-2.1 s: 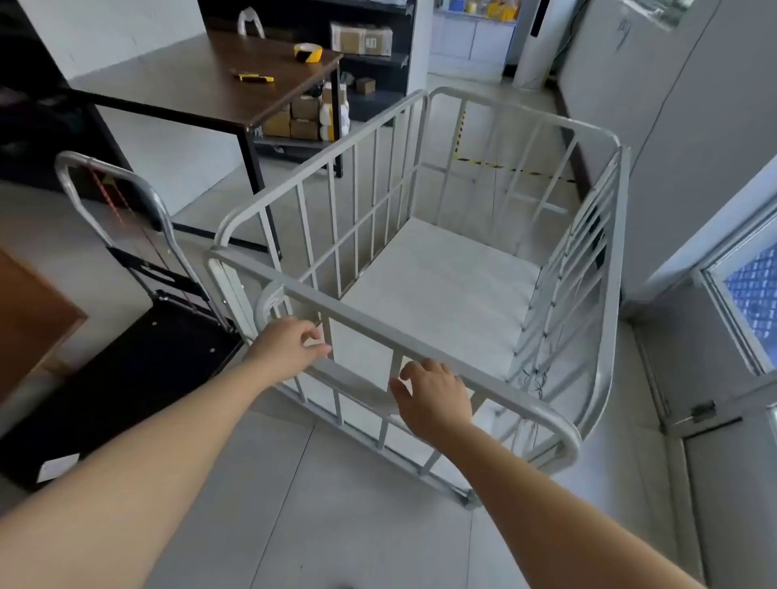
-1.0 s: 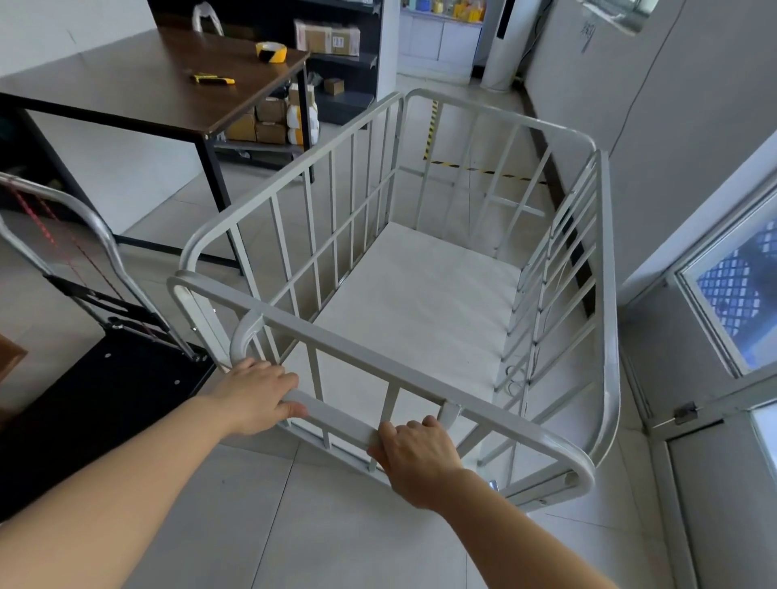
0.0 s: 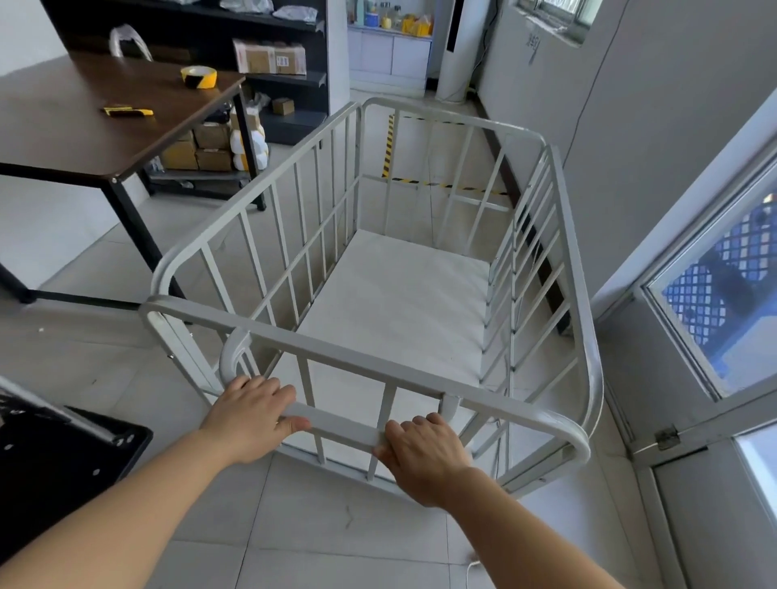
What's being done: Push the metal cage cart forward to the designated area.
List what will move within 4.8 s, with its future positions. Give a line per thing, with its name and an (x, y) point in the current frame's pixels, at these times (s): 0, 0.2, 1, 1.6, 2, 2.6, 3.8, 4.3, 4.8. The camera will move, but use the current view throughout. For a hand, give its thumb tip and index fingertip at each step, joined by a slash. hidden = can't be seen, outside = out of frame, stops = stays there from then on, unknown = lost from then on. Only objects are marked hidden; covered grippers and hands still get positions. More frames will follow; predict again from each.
white metal cage cart: (391, 306) (406, 285) (422, 211) (420, 169) (439, 159) (467, 148) (468, 120) (482, 108) (485, 98)
left hand: (305, 419)/(292, 399) (333, 385)/(312, 369) (366, 285)/(340, 298) (379, 228)/(357, 240) (400, 217)/(376, 228) (439, 202)/(414, 216) (465, 157)/(444, 173) (475, 144)/(455, 157) (486, 128)/(468, 143)
right hand: (375, 445)/(392, 443) (391, 402)/(410, 408) (411, 313)/(429, 322) (415, 251)/(430, 260) (434, 238)/(448, 247) (471, 222)/(484, 229) (490, 175)/(499, 176) (496, 162)/(504, 163) (506, 147)/(512, 148)

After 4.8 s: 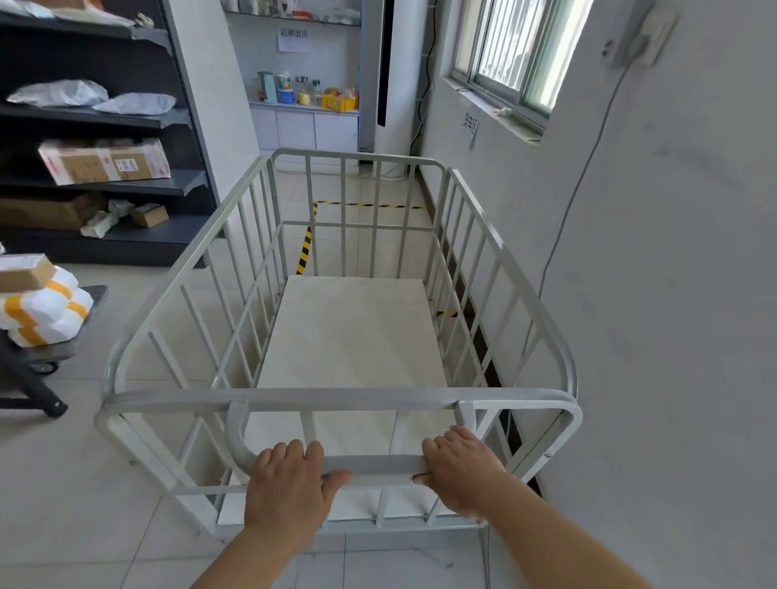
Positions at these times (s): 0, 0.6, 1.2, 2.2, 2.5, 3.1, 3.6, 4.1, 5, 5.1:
white metal cage cart: (352, 338) (344, 261) (342, 218) (326, 185) (313, 173) (311, 166) (319, 156) (322, 146) (330, 133) (332, 133)
left hand: (347, 452)/(309, 482) (336, 333)/(308, 361) (321, 266)/(304, 288) (315, 231)/(300, 237) (299, 201)/(296, 226) (297, 200)/(287, 211) (302, 181)/(293, 196) (303, 164)/(298, 183) (315, 160)/(307, 167) (315, 161)/(307, 166)
right hand: (414, 469)/(435, 451) (387, 352)/(404, 346) (363, 291)/(377, 290) (344, 238)/(358, 239) (334, 229)/(347, 232) (324, 215)/(337, 219) (327, 202)/(338, 203) (327, 184)/(339, 189) (334, 165)/(344, 170) (334, 163)/(344, 168)

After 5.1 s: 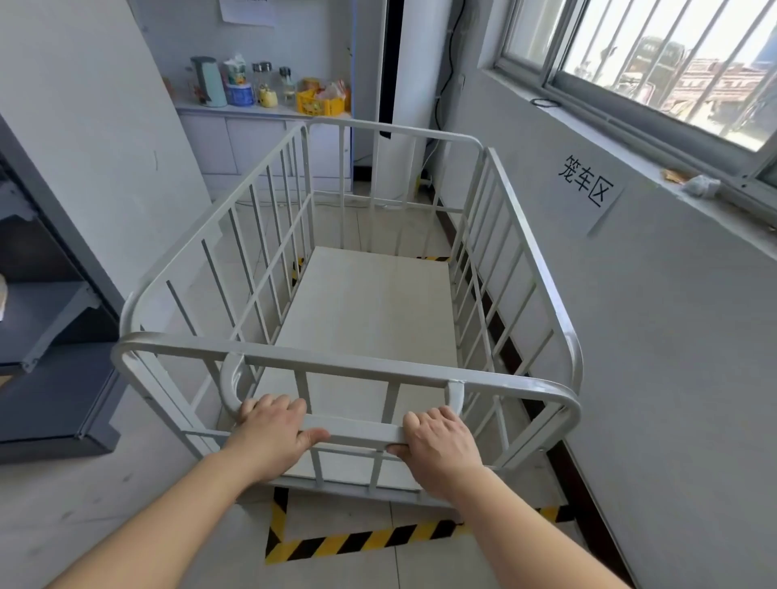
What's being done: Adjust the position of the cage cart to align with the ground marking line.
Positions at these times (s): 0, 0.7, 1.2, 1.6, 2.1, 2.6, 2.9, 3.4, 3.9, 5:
white metal cage cart: (367, 313) (429, 278) (438, 269) (450, 257) (465, 270) (462, 277) (456, 278) (450, 273) (451, 270) (459, 267)
left hand: (328, 425)/(303, 416) (367, 353)/(356, 352) (512, 344)/(489, 341) (534, 340)/(490, 344) (526, 352)/(475, 371) (525, 357)/(473, 377) (519, 362)/(465, 380) (512, 359)/(457, 377) (512, 355)/(459, 374) (523, 346)/(476, 368)
right hand: (387, 438)/(412, 433) (464, 381)/(457, 364) (551, 318)/(549, 312) (542, 318)/(530, 313) (539, 341)/(519, 322) (539, 344)/(523, 330) (537, 347)/(523, 333) (532, 346)/(519, 332) stops

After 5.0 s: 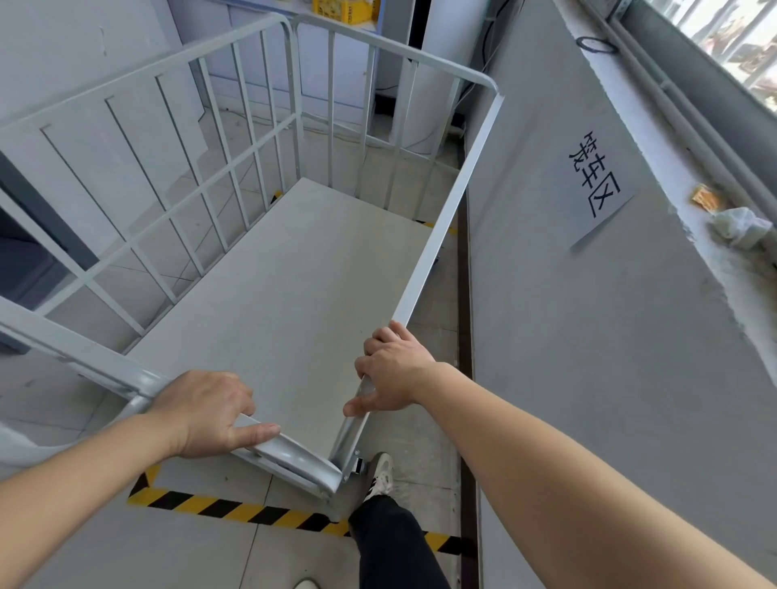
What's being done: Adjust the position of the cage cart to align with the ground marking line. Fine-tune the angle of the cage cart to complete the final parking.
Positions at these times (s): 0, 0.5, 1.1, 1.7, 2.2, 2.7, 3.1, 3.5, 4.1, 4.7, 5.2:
white metal cage cart: (274, 274) (269, 282) (261, 285) (256, 274) (210, 277) (141, 269) (115, 235) (74, 199) outside outside outside
left hand: (269, 431)/(257, 420) (271, 429)/(251, 417) (272, 427)/(253, 415) (252, 421)/(241, 387) (159, 385)/(162, 356) (7, 366)/(25, 310) outside outside outside outside outside
right hand: (339, 409)/(360, 373) (339, 409)/(360, 374) (340, 409)/(361, 374) (291, 416)/(313, 398) (186, 400)/(226, 400) (69, 356)/(105, 361) outside/(26, 288) outside outside outside outside

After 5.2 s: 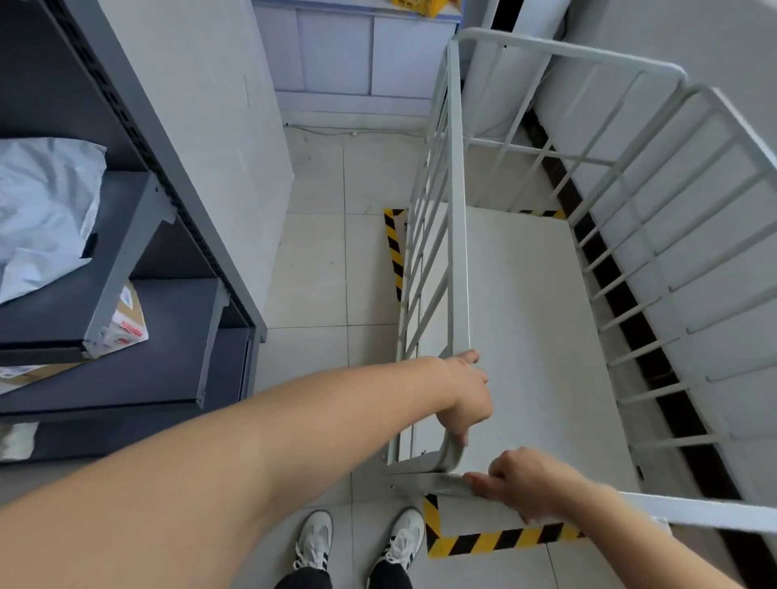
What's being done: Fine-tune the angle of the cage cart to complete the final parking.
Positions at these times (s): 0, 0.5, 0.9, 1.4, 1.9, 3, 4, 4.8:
white metal cage cart: (528, 313) (537, 329) (524, 332) (526, 327) (530, 331) (542, 335) (548, 338) (554, 340)
left hand: (469, 440)/(451, 417) (482, 436)/(456, 410) (482, 437)/(455, 409) (481, 435)/(456, 409) (481, 438)/(456, 410) (487, 443)/(464, 417) stops
right hand: (460, 472)/(504, 499) (470, 490)/(518, 506) (467, 489)/(519, 504) (462, 484)/(518, 504) (464, 488)/(518, 508) (474, 497)/(529, 509) (473, 494)/(529, 509) (471, 485)/(528, 509)

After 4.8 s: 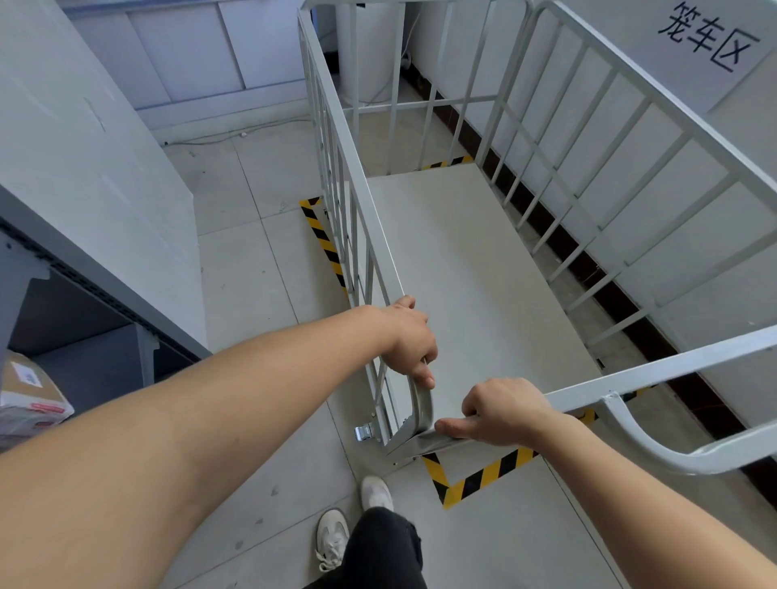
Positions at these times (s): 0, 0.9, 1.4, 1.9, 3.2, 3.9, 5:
white metal cage cart: (467, 265) (494, 277) (496, 267) (487, 245) (493, 267) (479, 245) (475, 258)

